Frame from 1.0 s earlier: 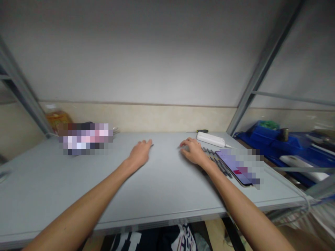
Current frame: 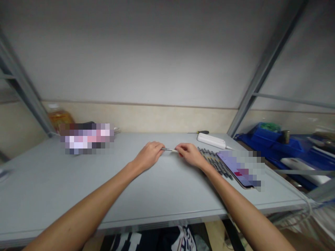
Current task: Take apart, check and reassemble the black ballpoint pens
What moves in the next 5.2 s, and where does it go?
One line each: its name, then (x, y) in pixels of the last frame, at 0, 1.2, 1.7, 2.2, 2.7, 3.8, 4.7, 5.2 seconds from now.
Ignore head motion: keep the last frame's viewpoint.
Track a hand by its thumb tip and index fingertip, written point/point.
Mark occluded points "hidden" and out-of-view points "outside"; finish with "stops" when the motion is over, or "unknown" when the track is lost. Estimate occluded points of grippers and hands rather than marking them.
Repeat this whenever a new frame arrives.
black ballpoint pen: (170, 150) (171, 153) (171, 153) (168, 147) (168, 145) (167, 142) (165, 137) (165, 137)
left hand: (164, 151)/(164, 150) (170, 152)/(168, 158) (167, 149)/(166, 158) (164, 144)/(162, 146) (161, 141)/(158, 143) (159, 139)/(157, 142) (155, 136)/(153, 139) (155, 137)/(153, 139)
right hand: (176, 147)/(175, 153) (174, 153)/(176, 155) (175, 152)/(178, 153) (175, 151)/(174, 149) (175, 150)/(177, 145) (180, 144)/(180, 140) (189, 137)/(188, 134) (189, 137)/(188, 134)

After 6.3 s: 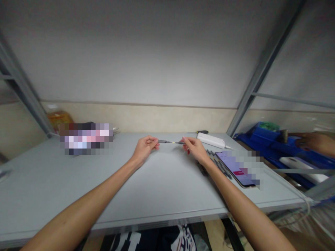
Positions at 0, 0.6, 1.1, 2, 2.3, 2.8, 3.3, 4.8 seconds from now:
black ballpoint pen: (166, 142) (167, 142) (167, 142) (167, 143) (167, 143) (168, 144) (170, 148) (192, 156)
left hand: (160, 140)/(157, 141) (158, 139)/(156, 140) (158, 139)/(156, 141) (160, 142)/(156, 143) (159, 141)/(156, 144) (159, 143)/(157, 143) (164, 148)/(162, 152) (168, 153)/(167, 157)
right hand: (182, 138)/(181, 145) (181, 140)/(180, 148) (180, 141)/(179, 149) (179, 144)/(178, 148) (178, 146)/(176, 143) (178, 144)/(180, 151) (178, 144)/(179, 148) (197, 134)/(200, 143)

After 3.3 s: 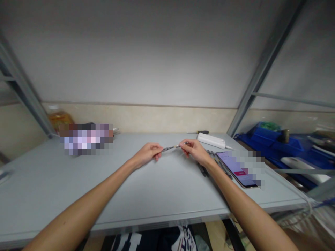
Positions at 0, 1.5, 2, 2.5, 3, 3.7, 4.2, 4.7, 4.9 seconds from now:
black ballpoint pen: (171, 148) (193, 157) (194, 156) (193, 156) (193, 155) (186, 157) (195, 164) hidden hidden
bunch of black ballpoint pens: (216, 162) (216, 162) (216, 162) (216, 162) (216, 162) (216, 162) (216, 162) (205, 165) (205, 165)
left hand: (165, 148)/(163, 153) (169, 153)/(168, 157) (168, 153)/(166, 158) (161, 154)/(157, 159) (159, 156)/(156, 160) stops
right hand: (179, 145)/(180, 148) (197, 134)/(201, 143) (199, 132)/(200, 142) (198, 133)/(200, 142) (199, 133)/(200, 142) (182, 146)/(180, 141) (190, 153)/(195, 142) (189, 154)/(198, 143) (188, 154)/(197, 145)

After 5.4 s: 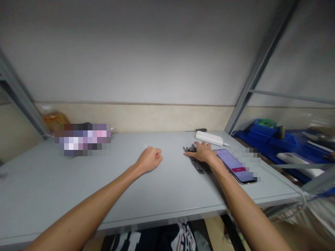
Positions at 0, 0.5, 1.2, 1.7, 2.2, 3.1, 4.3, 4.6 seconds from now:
bunch of black ballpoint pens: (200, 162) (199, 162) (196, 161) (195, 161) (192, 157) (157, 139) (158, 144) (156, 147)
left hand: (158, 157)/(155, 159) (158, 158)/(155, 160) (159, 158)/(156, 161) (159, 158)/(156, 161) (161, 158)/(157, 162) (166, 155)/(167, 147) (168, 154)/(167, 140) (168, 155)/(167, 145)
right hand: (185, 152)/(195, 144) (186, 156)/(193, 148) (185, 155)/(189, 147) (186, 156)/(189, 146) (184, 150)/(186, 144) (154, 142)/(153, 129) (150, 139)/(156, 129) (155, 132)/(154, 129)

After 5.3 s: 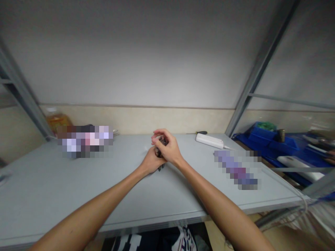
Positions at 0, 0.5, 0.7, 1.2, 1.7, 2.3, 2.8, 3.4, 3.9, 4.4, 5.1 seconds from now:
bunch of black ballpoint pens: (161, 150) (162, 151) (161, 152) (161, 151) (160, 151) (162, 154) (164, 154) (163, 154) (161, 153) (157, 154) (160, 158)
left hand: (170, 157)/(171, 145) (170, 156)/(170, 144) (171, 157)/(171, 144) (170, 156)/(171, 145) (167, 159)/(170, 151) (170, 167)/(172, 153) (170, 164)/(171, 149) (172, 168)/(173, 146) (169, 162)/(172, 152) (151, 160)/(154, 151) (155, 160)/(159, 152)
right hand: (153, 139)/(154, 134) (150, 147)/(154, 133) (149, 147)/(157, 130) (149, 148)/(154, 136) (147, 151)/(157, 132) (149, 149)/(160, 134) (155, 143)/(159, 136) (151, 149)/(160, 132) (154, 147)/(159, 134) (155, 146)/(156, 148) (164, 158)/(161, 155)

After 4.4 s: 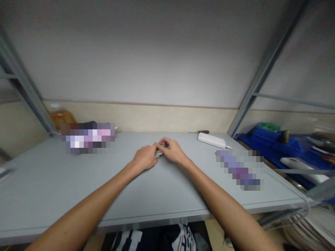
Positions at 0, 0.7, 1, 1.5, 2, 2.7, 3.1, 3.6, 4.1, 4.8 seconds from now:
left hand: (153, 157)/(156, 148) (157, 158)/(161, 150) (157, 161)/(159, 153) (155, 158)/(159, 150) (153, 157)/(157, 149) (152, 159)/(155, 152) (151, 159)/(155, 152) (151, 158)/(154, 156) (151, 157)/(154, 153) (152, 157)/(154, 153)
right hand: (157, 144)/(158, 146) (166, 156)/(163, 153) (168, 157)/(165, 154) (171, 153)/(167, 150) (171, 151)/(165, 149) (164, 155)/(158, 150) (163, 155)/(158, 150) stops

